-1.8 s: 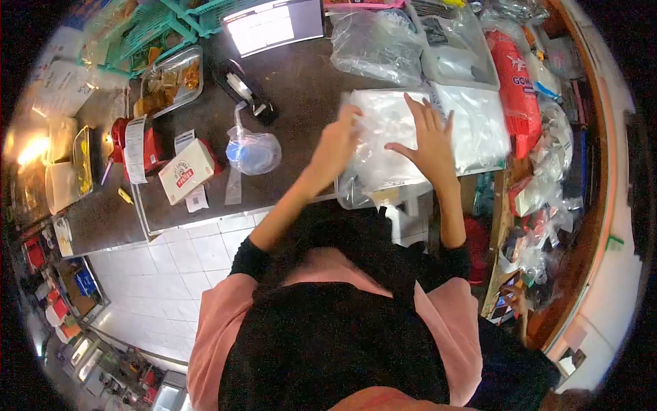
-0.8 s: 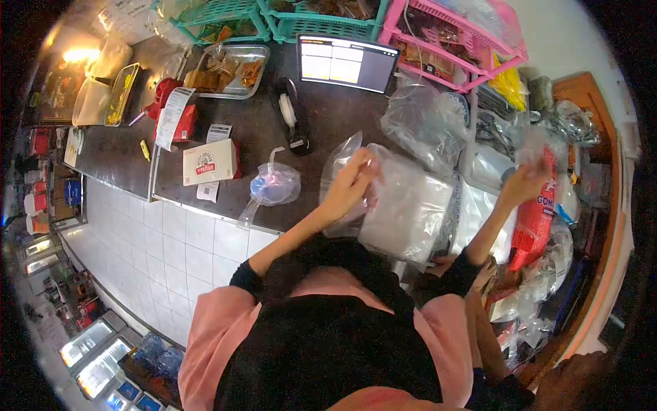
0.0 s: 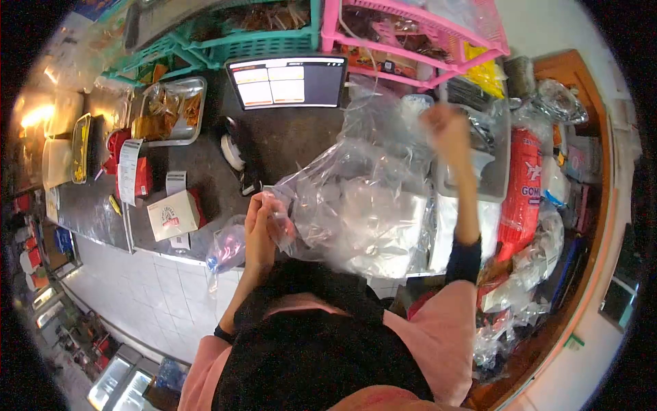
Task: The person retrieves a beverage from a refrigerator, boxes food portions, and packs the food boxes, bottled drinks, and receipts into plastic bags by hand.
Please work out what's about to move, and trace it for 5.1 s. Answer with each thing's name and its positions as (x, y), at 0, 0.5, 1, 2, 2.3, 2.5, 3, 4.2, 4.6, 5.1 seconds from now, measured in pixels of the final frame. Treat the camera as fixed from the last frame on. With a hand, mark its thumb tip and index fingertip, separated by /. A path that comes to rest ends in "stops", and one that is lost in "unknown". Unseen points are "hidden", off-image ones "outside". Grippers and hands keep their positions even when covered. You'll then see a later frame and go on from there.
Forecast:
red and white food box: (174, 215) (174, 215) (174, 215) (167, 293) (288, 285) (293, 253) (303, 264) (292, 317) (301, 256) (293, 252)
clear plastic bag: (328, 200) (317, 213) (291, 254) (294, 264) (277, 250) (275, 265) (302, 264) (298, 337) (300, 259) (319, 257)
bagged blue-capped drink bottle: (228, 247) (228, 247) (228, 247) (228, 247) (228, 247) (228, 247) (228, 247) (228, 247) (228, 247) (281, 191)
left hand: (265, 201)/(271, 199) (272, 219)/(272, 205) (278, 246)/(280, 240) (270, 260)/(281, 255) (249, 263)/(253, 255) (263, 286)/(262, 277) (256, 269)/(262, 253) (244, 328)/(228, 327) (304, 279)/(286, 252) (316, 270)/(312, 253)
right hand: (425, 126)/(427, 132) (417, 210)/(407, 197) (281, 295)/(282, 286) (198, 342)/(128, 339) (308, 295)/(279, 306) (308, 277)/(279, 264) (310, 295)/(292, 273) (403, 321)/(393, 318) (317, 281)/(318, 254) (300, 167)/(298, 159)

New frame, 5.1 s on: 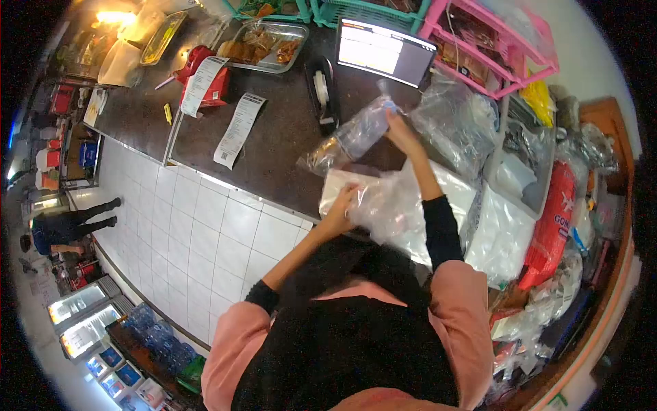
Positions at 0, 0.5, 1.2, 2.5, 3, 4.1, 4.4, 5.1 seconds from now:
red and white food box: (347, 195) (353, 202) (352, 213) (363, 166) (360, 199) (361, 207) (354, 207) (359, 196)
clear plastic bag: (375, 203) (372, 214) (375, 221) (380, 191) (369, 184) (369, 199) (362, 199) (346, 182)
left hand: (365, 219)/(370, 196) (369, 229)/(374, 211) (371, 218)/(373, 204) (327, 201)/(351, 199) (353, 191)/(347, 167) (358, 205)/(362, 190) (359, 204)/(370, 189) (356, 183)/(358, 169)
right hand: (383, 113)/(380, 110) (400, 85)/(403, 85) (405, 199)/(390, 168) (376, 193)/(377, 182) (355, 189)/(356, 171) (485, 119)/(485, 116) (378, 204)/(375, 192) (369, 188)/(369, 188)

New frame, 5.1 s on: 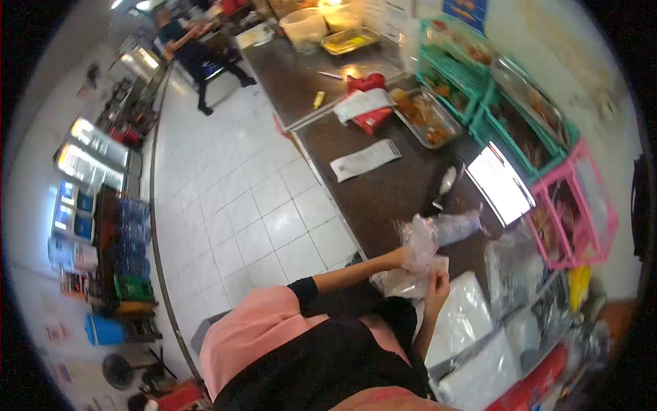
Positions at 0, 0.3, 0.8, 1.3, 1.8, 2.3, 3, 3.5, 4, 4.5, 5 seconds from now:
clear plastic bag: (416, 259) (421, 269) (420, 269) (417, 269) (421, 269) (421, 252) (425, 234) stops
long paper receipt: (365, 160) (365, 160) (365, 160) (365, 160) (365, 160) (365, 160) (365, 160) (379, 156) (429, 236) (405, 270) (428, 294)
black tape dispenser: (443, 188) (443, 188) (443, 188) (443, 188) (443, 188) (443, 188) (443, 188) (456, 166) stops
left hand: (423, 264)/(431, 256) (426, 275)/(430, 267) (420, 279)/(432, 273) (414, 280)/(424, 271) (419, 280)/(429, 270) (419, 220)/(421, 217) (409, 163)/(412, 161) (389, 149)/(388, 137) (429, 228)/(452, 211) (412, 261)/(433, 256) (439, 277)/(452, 268)
right hand: (434, 273)/(433, 274) (435, 274)/(432, 275) (431, 282)/(430, 278) (430, 283)/(430, 279) (429, 281)/(430, 279) (455, 232)/(460, 227) (452, 181)/(455, 183) (459, 195)/(461, 200) (461, 195)/(457, 203) (474, 204)/(473, 214) (429, 311)/(456, 308)

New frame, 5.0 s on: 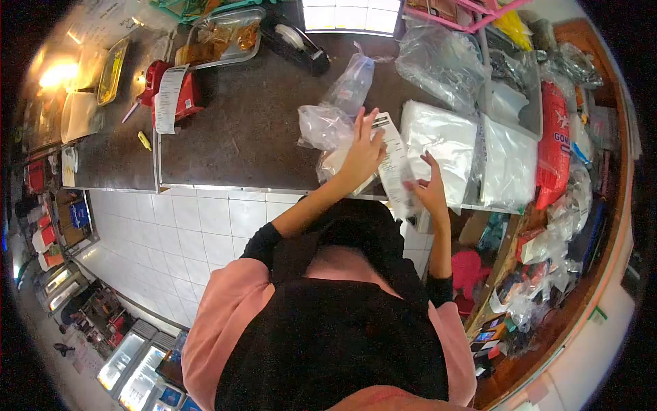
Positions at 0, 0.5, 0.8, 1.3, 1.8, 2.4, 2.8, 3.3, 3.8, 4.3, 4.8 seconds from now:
clear plastic bag: (332, 139) (332, 139) (332, 139) (332, 139) (332, 139) (332, 139) (332, 139) (332, 139) (339, 160) (340, 149) (340, 150)
bagged blue-capped drink bottle: (349, 87) (349, 87) (349, 87) (353, 90) (325, 89) (300, 146) (299, 157) (294, 166) (269, 153) (253, 156) (251, 158)
left hand: (387, 147)/(388, 129) (385, 160)/(384, 138) (386, 158)/(382, 136) (364, 50)/(359, 44) (316, 50)/(316, 50) (270, 121)/(266, 113) (277, 152)/(278, 141) (273, 162)/(275, 149) (226, 155)/(238, 152) (213, 162)/(221, 147) (209, 164)/(218, 146)
right hand: (411, 176)/(430, 150) (371, 121)/(388, 121) (395, 132)/(403, 145) (376, 49)/(377, 53) (351, 58)/(349, 52) (290, 124)/(289, 115) (294, 145)/(290, 134) (281, 160)/(277, 134) (342, 138)/(334, 127) (345, 134)/(349, 124) (376, 150)/(358, 133)

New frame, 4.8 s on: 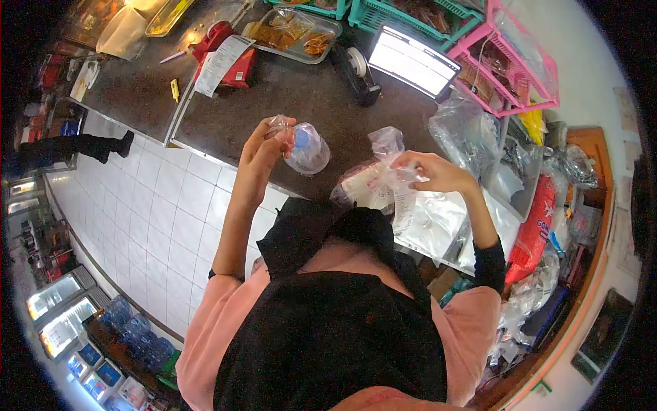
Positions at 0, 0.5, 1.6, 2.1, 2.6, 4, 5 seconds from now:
red and white food box: (366, 185) (366, 185) (376, 162) (357, 174) stops
clear plastic bag: (375, 175) (375, 175) (379, 164) (378, 167) (376, 158) (379, 168) (370, 174)
bagged blue-capped drink bottle: (306, 149) (308, 152) (367, 140) (371, 133) (368, 126) (367, 140) (356, 137)
left hand: (282, 134)/(293, 123) (288, 141)/(293, 135) (370, 162)/(362, 129) (400, 176)/(393, 170) (392, 153)/(389, 161) (394, 167)/(396, 160) (401, 194)/(404, 189)
right hand: (409, 184)/(399, 166) (405, 147)/(416, 139) (398, 174)/(401, 162) (408, 100)/(414, 94) (472, 103)/(474, 103) (419, 185)/(417, 180) (388, 183)/(387, 179)

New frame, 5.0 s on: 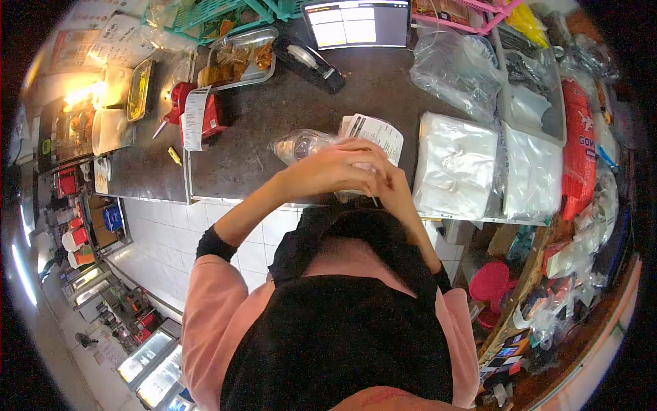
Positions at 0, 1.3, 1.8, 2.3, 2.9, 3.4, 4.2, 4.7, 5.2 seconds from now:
red and white food box: (359, 159) (359, 159) (359, 159) (359, 159) (494, 240) (587, 342) hidden hidden hidden
clear plastic bag: (357, 164) (360, 161) (371, 183) (373, 212) (528, 332) (586, 374) hidden hidden hidden
bagged blue-capped drink bottle: (306, 147) (296, 149) (304, 167) (307, 198) (511, 349) (592, 350) hidden hidden hidden
long paper receipt: (376, 137) (376, 137) (376, 137) (376, 137) (549, 251) (602, 349) hidden hidden hidden
left hand: (368, 190)/(370, 183) (357, 176)/(356, 170) (368, 174)/(371, 169) (378, 197)/(388, 184) (558, 345)/(558, 327) unknown
right hand: (370, 172)/(368, 167) (372, 174)/(368, 168) (380, 182)/(372, 180) (384, 216)/(376, 209) (505, 317)/(502, 302) (569, 332)/(582, 326) unknown

